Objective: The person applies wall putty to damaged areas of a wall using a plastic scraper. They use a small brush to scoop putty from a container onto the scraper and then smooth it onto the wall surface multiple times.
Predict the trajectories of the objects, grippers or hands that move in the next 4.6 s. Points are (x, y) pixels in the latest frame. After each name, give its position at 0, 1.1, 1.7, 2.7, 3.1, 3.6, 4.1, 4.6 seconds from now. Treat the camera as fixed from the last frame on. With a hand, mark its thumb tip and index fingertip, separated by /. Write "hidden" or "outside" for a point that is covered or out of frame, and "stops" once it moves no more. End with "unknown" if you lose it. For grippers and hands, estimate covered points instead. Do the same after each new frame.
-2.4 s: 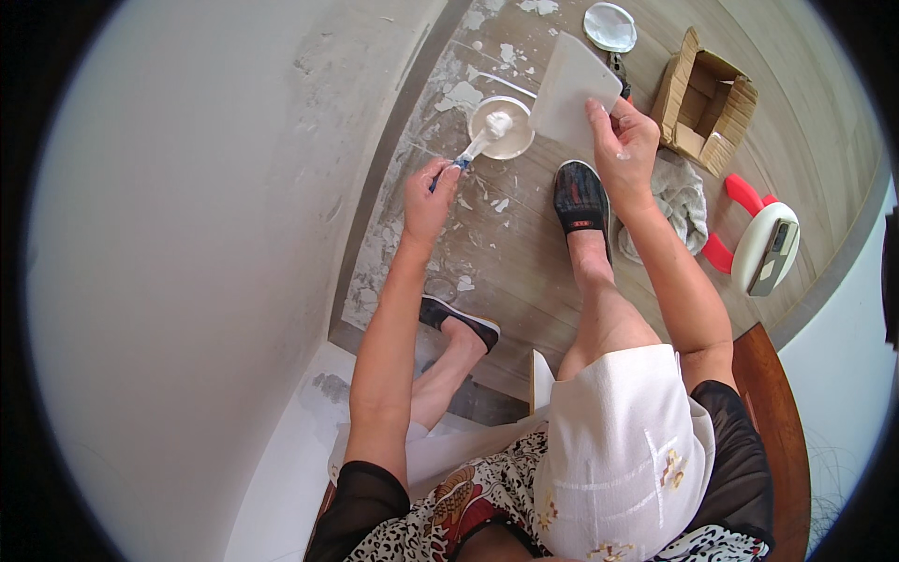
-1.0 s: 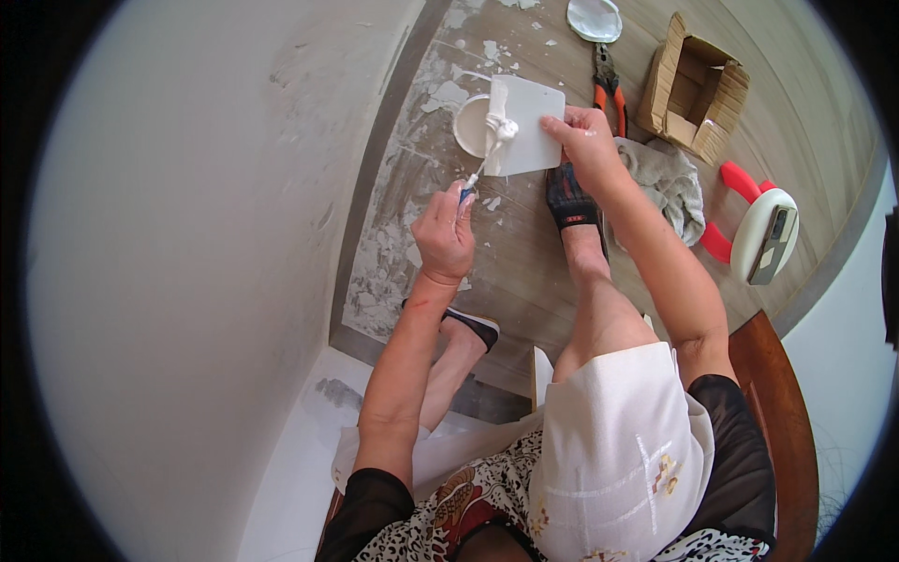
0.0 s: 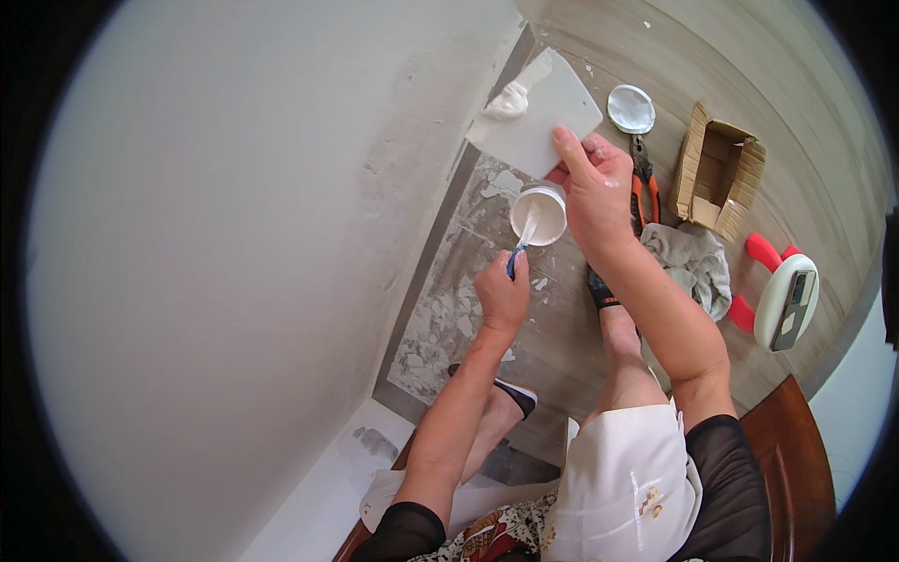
white plastic scraper: (538, 112) (481, 114) (369, 190) (381, 177) (354, 290) (449, 124) (399, 225) (479, 137)
small blue-handled putty brush: (523, 242) (514, 271) (526, 240) (532, 237) (522, 243) (511, 265) (531, 220) (521, 249)
right hand: (561, 127)/(547, 133) (482, 171)/(482, 121) (385, 240)/(377, 193) (383, 223)/(387, 188) (413, 310)/(390, 273) (440, 154)/(449, 153) (429, 245)/(446, 259) (487, 143)/(486, 155)

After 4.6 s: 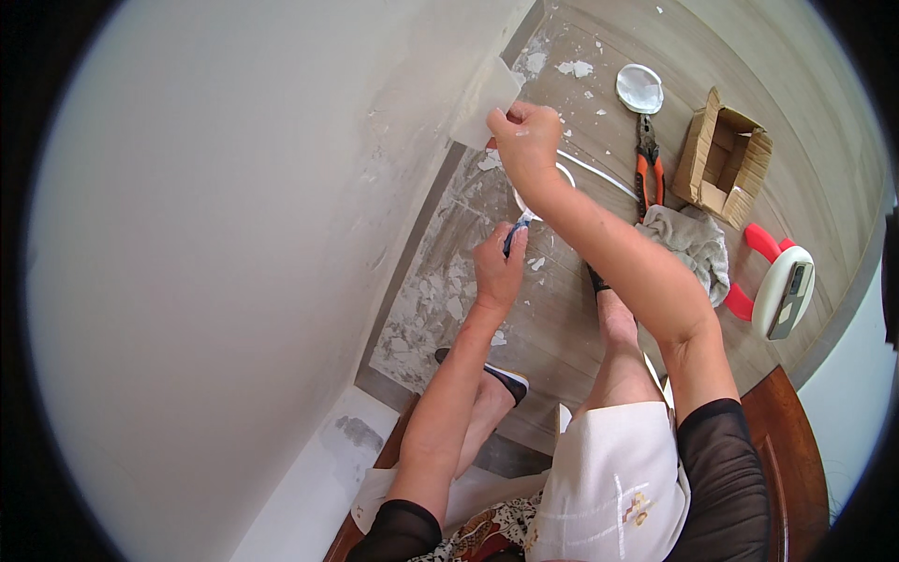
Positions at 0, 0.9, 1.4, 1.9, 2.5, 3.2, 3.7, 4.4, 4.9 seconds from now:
white plastic scraper: (483, 104) (444, 94) (379, 116) (410, 36) (395, 114) (626, 161) (608, 158) (614, 159) (625, 159)
small blue-handled putty brush: (520, 226) (521, 221) (523, 218) (522, 217) (508, 245) (521, 199) (511, 206) (521, 203) (522, 200)
left hand: (522, 226)/(516, 239) (523, 223)/(517, 235) (524, 222)/(517, 236) (517, 225)/(510, 239) (516, 224)/(513, 228) (524, 202)/(513, 212) (502, 220)/(504, 231) (525, 215)/(514, 222) (519, 200)/(518, 215)
right hand: (492, 110)/(489, 123) (430, 104)/(438, 117) (383, 90)/(392, 101) (493, 48)/(462, 37) (387, 126)/(394, 148) (644, 165)/(637, 176) (622, 177)/(617, 186) (629, 175)/(623, 172) (640, 170)/(634, 179)

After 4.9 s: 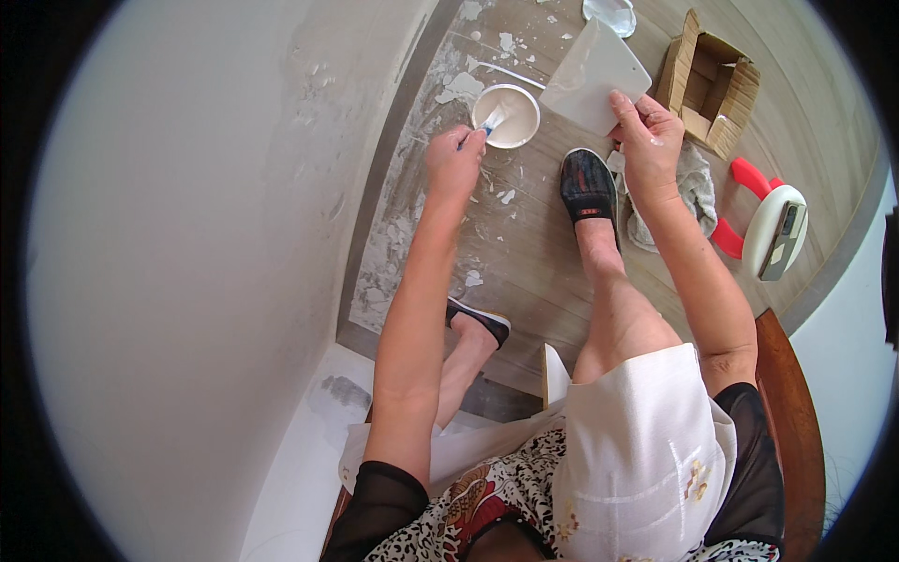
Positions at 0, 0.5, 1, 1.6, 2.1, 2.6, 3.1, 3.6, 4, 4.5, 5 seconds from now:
white plastic scraper: (596, 79) (578, 96) (543, 113) (493, 59) (305, 55) (271, 179) (331, 45) (309, 203) (376, 69) (272, 151) (404, 102)
small blue-handled putty brush: (485, 129) (478, 142) (491, 149) (477, 153) (481, 143) (491, 144) (477, 146) (486, 153) stops
left hand: (482, 129)/(482, 146) (472, 155)/(472, 167) (474, 171)/(467, 161) (485, 152)/(478, 164) (474, 154)/(466, 168) (480, 156)/(473, 171) (471, 168)/(463, 151) (417, 179)/(448, 184) (434, 185)/(460, 185) (423, 189)/(454, 199) (437, 161)/(454, 153)
right hand: (614, 90)/(607, 100) (600, 93)/(590, 89) (562, 100)/(549, 103) (534, 74)/(515, 80) (348, 103)/(335, 47) (330, 209)/(298, 158) (327, 98)/(329, 50) (357, 228)/(331, 193) (363, 95)/(373, 93) (264, 215)/(276, 211) (405, 119)/(413, 126)

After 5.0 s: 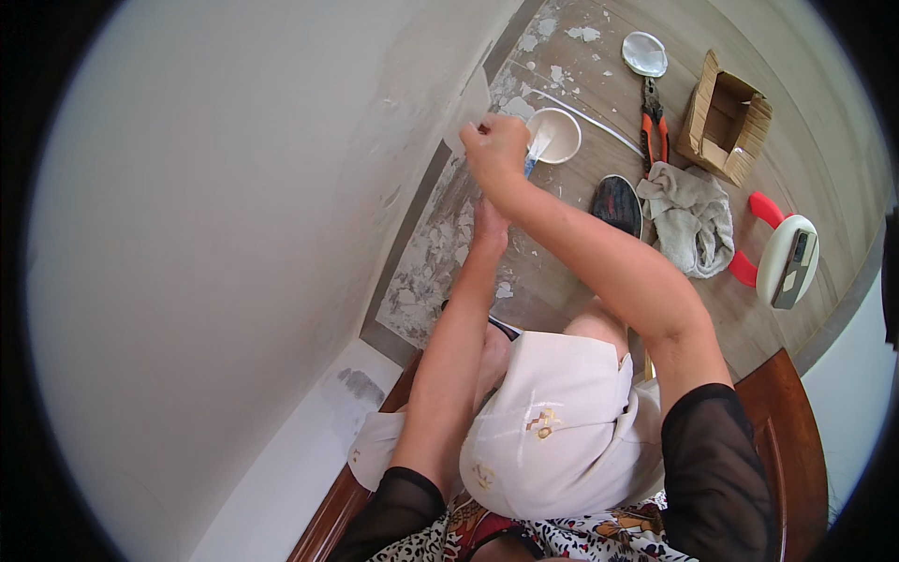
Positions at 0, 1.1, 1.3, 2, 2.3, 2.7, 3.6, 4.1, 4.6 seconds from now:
white plastic scraper: (468, 112) (490, 85) (484, 89) (428, 53) (438, 91) (525, 27) outside (409, 58) (555, 132)
small blue-handled putty brush: (532, 157) (517, 176) (515, 181) (534, 156) (532, 158) (532, 164) (531, 161) (547, 168) (499, 224)
white putty tub: (553, 136) (555, 130) (554, 133) (555, 132) (552, 132) (556, 130) (551, 132) (564, 136) (501, 184)
left hand: (487, 173)/(502, 170) (496, 137)/(525, 135) (495, 141)/(518, 138) (521, 145)/(532, 159) (525, 144)/(532, 151) (524, 141)/(531, 151) (522, 143)/(529, 151) (530, 155)/(536, 161) (483, 201)/(496, 202)
right hand: (467, 126)/(473, 134) (499, 93)/(501, 108) (491, 97)/(494, 111) (416, 75)/(427, 91) (428, 100)/(454, 124) (528, 35)/(532, 50) outside (441, 115)/(440, 99) (576, 125)/(579, 137)

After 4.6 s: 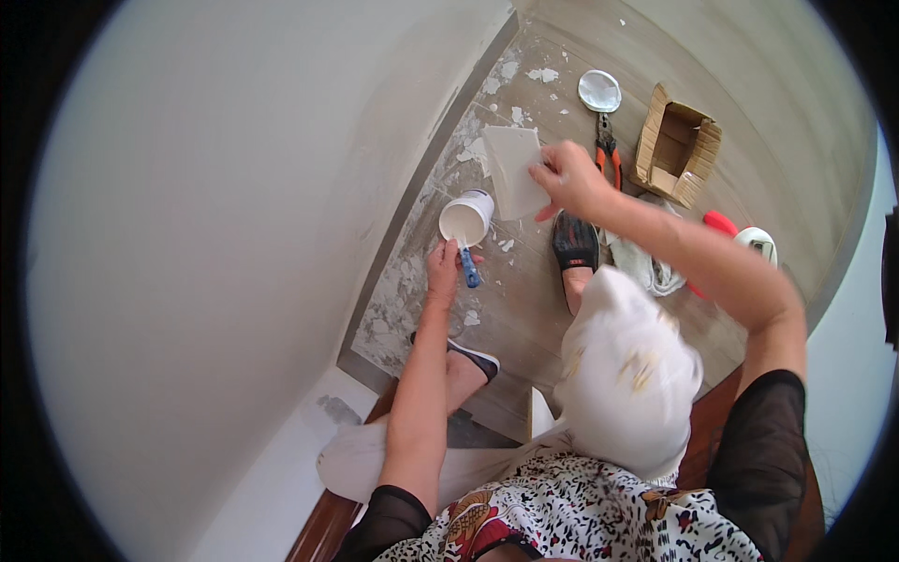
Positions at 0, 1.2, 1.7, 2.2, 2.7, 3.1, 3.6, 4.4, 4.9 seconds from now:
white plastic scraper: (514, 171) (501, 163) (502, 171) (507, 180) (505, 172) (510, 183) (509, 199) (482, 216) (491, 212)
small blue-handled putty brush: (465, 256) (452, 237) (455, 242) (450, 238) (445, 234) (453, 243) (447, 244) (447, 256) (452, 254)
white putty tub: (466, 219) (460, 244) stops
left hand: (452, 235)/(463, 235) (453, 250)/(452, 246) (448, 244)/(447, 257) (457, 231)/(454, 230) (443, 235)/(440, 239) (444, 250)/(443, 260) (440, 257)/(445, 264) (440, 272)/(436, 261) (446, 270)/(442, 261)
right hand: (533, 165)/(536, 175) (514, 171)/(514, 176) (512, 179)/(515, 190) (518, 184)/(519, 196) (521, 178)/(518, 186) (525, 184)/(520, 190) (521, 196)/(523, 206) (498, 215)/(493, 217) (506, 210)/(501, 212)

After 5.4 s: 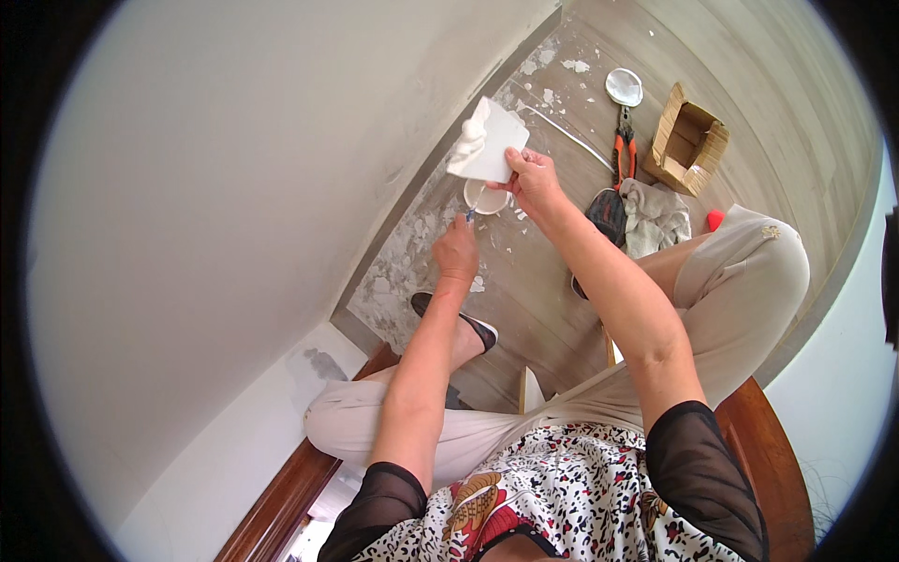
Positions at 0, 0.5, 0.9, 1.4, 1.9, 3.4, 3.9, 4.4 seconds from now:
white plastic scraper: (487, 140) (489, 68) (421, 84) (484, 67) (420, 123) (476, 53) (396, 158) (512, 42)
small blue-handled putty brush: (472, 209) (472, 209) (472, 209) (471, 210) (493, 208) (473, 212) stops
right hand: (506, 145)/(496, 148) (489, 84)/(486, 96) (411, 123)/(418, 99) (470, 102)/(474, 77) (407, 157)/(417, 127) (465, 85)/(474, 65) (413, 190)/(418, 162) (504, 64)/(515, 46)

